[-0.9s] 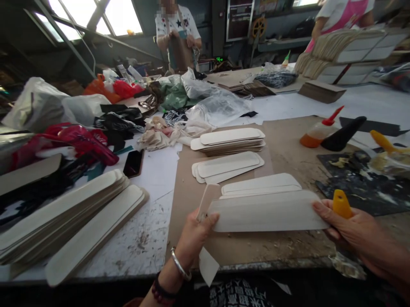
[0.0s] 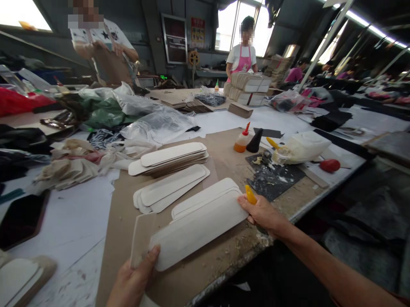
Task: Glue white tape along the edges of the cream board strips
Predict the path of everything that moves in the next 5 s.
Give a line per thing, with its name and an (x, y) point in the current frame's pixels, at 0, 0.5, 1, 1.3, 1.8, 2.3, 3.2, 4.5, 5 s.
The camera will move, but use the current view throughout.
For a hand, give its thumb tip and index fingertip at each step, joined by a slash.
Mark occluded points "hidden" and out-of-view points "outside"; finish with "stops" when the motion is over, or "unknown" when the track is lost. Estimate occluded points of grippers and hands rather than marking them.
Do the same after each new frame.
yellow-handled glue brush: (256, 209) (252, 203) (230, 162) (238, 186) (230, 216) (240, 214) (244, 226) (242, 231) (261, 212)
cream board strip: (200, 229) (200, 222) (170, 189) stops
bunch of white tape strips: (142, 260) (141, 253) (153, 259) (160, 262) (168, 286) (165, 284) (180, 282) (164, 287) (165, 287)
right hand: (235, 197)/(242, 208) (232, 194)/(239, 205) (215, 157)/(218, 166) (239, 163)/(233, 180) (225, 211)/(226, 214) (234, 210)/(236, 213) (243, 227)/(233, 225) (233, 233)/(231, 231) (258, 210)/(256, 208)

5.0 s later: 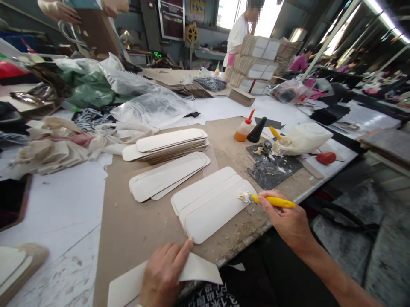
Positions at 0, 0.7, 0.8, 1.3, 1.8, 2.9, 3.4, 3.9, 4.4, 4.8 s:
yellow-handled glue brush: (265, 200) (262, 208) (274, 201) (272, 214) (231, 260) (221, 244) (228, 240) (216, 237) (241, 229) (256, 232)
bunch of white tape strips: (168, 271) (176, 271) (176, 273) (182, 279) (201, 285) outside (169, 286) (173, 283) outside outside
single white tape strip: hidden hidden hidden hidden hidden (207, 274) (193, 250) (195, 249) (204, 235) (220, 239)
left hand: (180, 257)/(190, 240) (195, 273)/(191, 241) (194, 271)/(192, 241) (202, 249)/(200, 248) (196, 235)/(213, 240) (208, 278)/(208, 287) (177, 246)/(185, 261) (183, 245)/(195, 255) (150, 289)/(154, 265) outside
right hand: (262, 198)/(259, 197) (260, 207)/(256, 208) (270, 199)/(266, 199) (259, 213)/(254, 223) (216, 287)/(216, 265) (211, 246)/(218, 254) (212, 246)/(221, 258) (206, 236)/(202, 241) (230, 228)/(222, 224) (238, 235)/(232, 231)

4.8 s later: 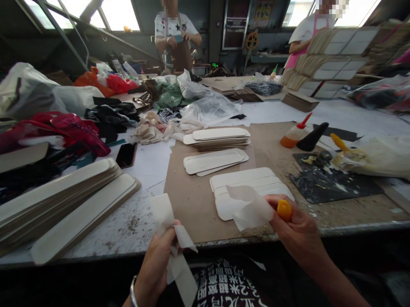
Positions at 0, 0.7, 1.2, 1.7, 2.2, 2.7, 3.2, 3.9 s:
yellow-handled glue brush: (284, 211) (260, 240) (244, 235) (243, 226) (240, 226) (247, 208) (239, 200) (236, 200)
bunch of white tape strips: (170, 243) (197, 239) (210, 234) (206, 225) (201, 222) (205, 226) (219, 236) (219, 230)
single white tape strip: (249, 207) (225, 245) (232, 243) (229, 235) (230, 236) (239, 218) (249, 215) (250, 215)
left hand: (184, 224)/(181, 230) (218, 225)/(216, 225) (229, 223)/(228, 226) (220, 214)/(218, 228) (216, 213)/(217, 225) (212, 221)/(215, 229) (210, 228)/(220, 217) (209, 227)/(221, 210)
right hand: (265, 208)/(261, 205) (245, 240)/(238, 239) (233, 235)/(241, 247) (231, 226)/(241, 239) (229, 227)/(239, 237) (236, 212)/(245, 222) (233, 202)/(239, 208) (234, 201)/(237, 205)

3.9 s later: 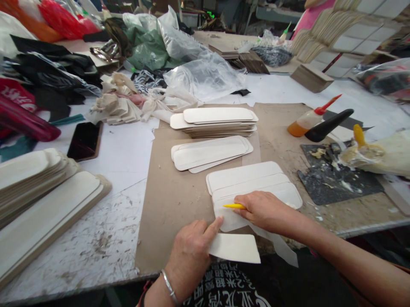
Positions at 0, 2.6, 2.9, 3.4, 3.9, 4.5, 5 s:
yellow-handled glue brush: (240, 206) (312, 198) (306, 197) (301, 195) (305, 197) (270, 234) (258, 218)
cream board strip: (259, 202) (259, 202) (259, 202) (251, 220) stops
bunch of white tape strips: (219, 246) hidden (202, 239) (202, 226) (197, 225) (193, 234) (202, 230)
single white tape strip: (258, 228) (250, 207) (256, 211) (249, 219) stops
right hand: (238, 208)/(240, 212) (305, 195)/(302, 201) (298, 196)/(296, 199) (288, 198)/(289, 198) (298, 197)/(293, 199) (255, 227)/(260, 229) (256, 216)/(252, 217)

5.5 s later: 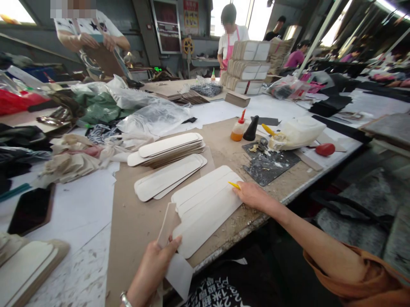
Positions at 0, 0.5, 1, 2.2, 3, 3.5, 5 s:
yellow-handled glue brush: (239, 188) (256, 198) (245, 189) (240, 178) (213, 191) (208, 199) (208, 229)
cream board strip: (209, 220) (205, 222) (203, 220) (206, 229) (198, 237) (196, 239) (180, 232)
bunch of white tape strips: (167, 247) (152, 250) (155, 246) hidden (169, 217) (168, 220) (122, 200)
single white tape strip: (209, 220) (205, 222) (203, 220) (206, 229) (198, 237) (196, 240) (179, 232)
left hand: (184, 236)/(176, 251) (171, 240)/(169, 244) (171, 236)/(172, 244) unknown
right hand: (236, 188)/(238, 190) (236, 187)/(239, 194) (234, 185)/(237, 191) (225, 179)/(229, 189) (194, 194)/(200, 199) (189, 199)/(200, 204) (192, 252)/(187, 246)

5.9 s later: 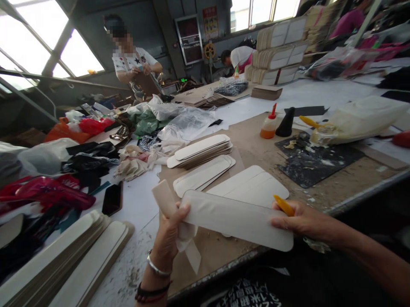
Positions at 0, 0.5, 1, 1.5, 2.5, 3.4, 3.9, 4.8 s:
yellow-handled glue brush: (293, 215) (296, 201) (297, 191) (278, 190) (274, 192) (275, 191) (275, 191) (285, 186)
cream board strip: (236, 220) (244, 215) (242, 210) (238, 204) (235, 206) (235, 207) (234, 207) (237, 207)
bunch of white tape strips: (176, 222) (195, 230) (200, 225) (196, 226) (197, 221) stops
single white tape strip: (236, 220) (244, 215) (242, 210) (238, 204) (235, 206) (235, 207) (234, 207) (237, 207)
left hand: (191, 204)/(188, 206) (208, 221)/(206, 225) (211, 219)/(209, 232) (208, 217)/(206, 228) (211, 212)/(204, 230) stops

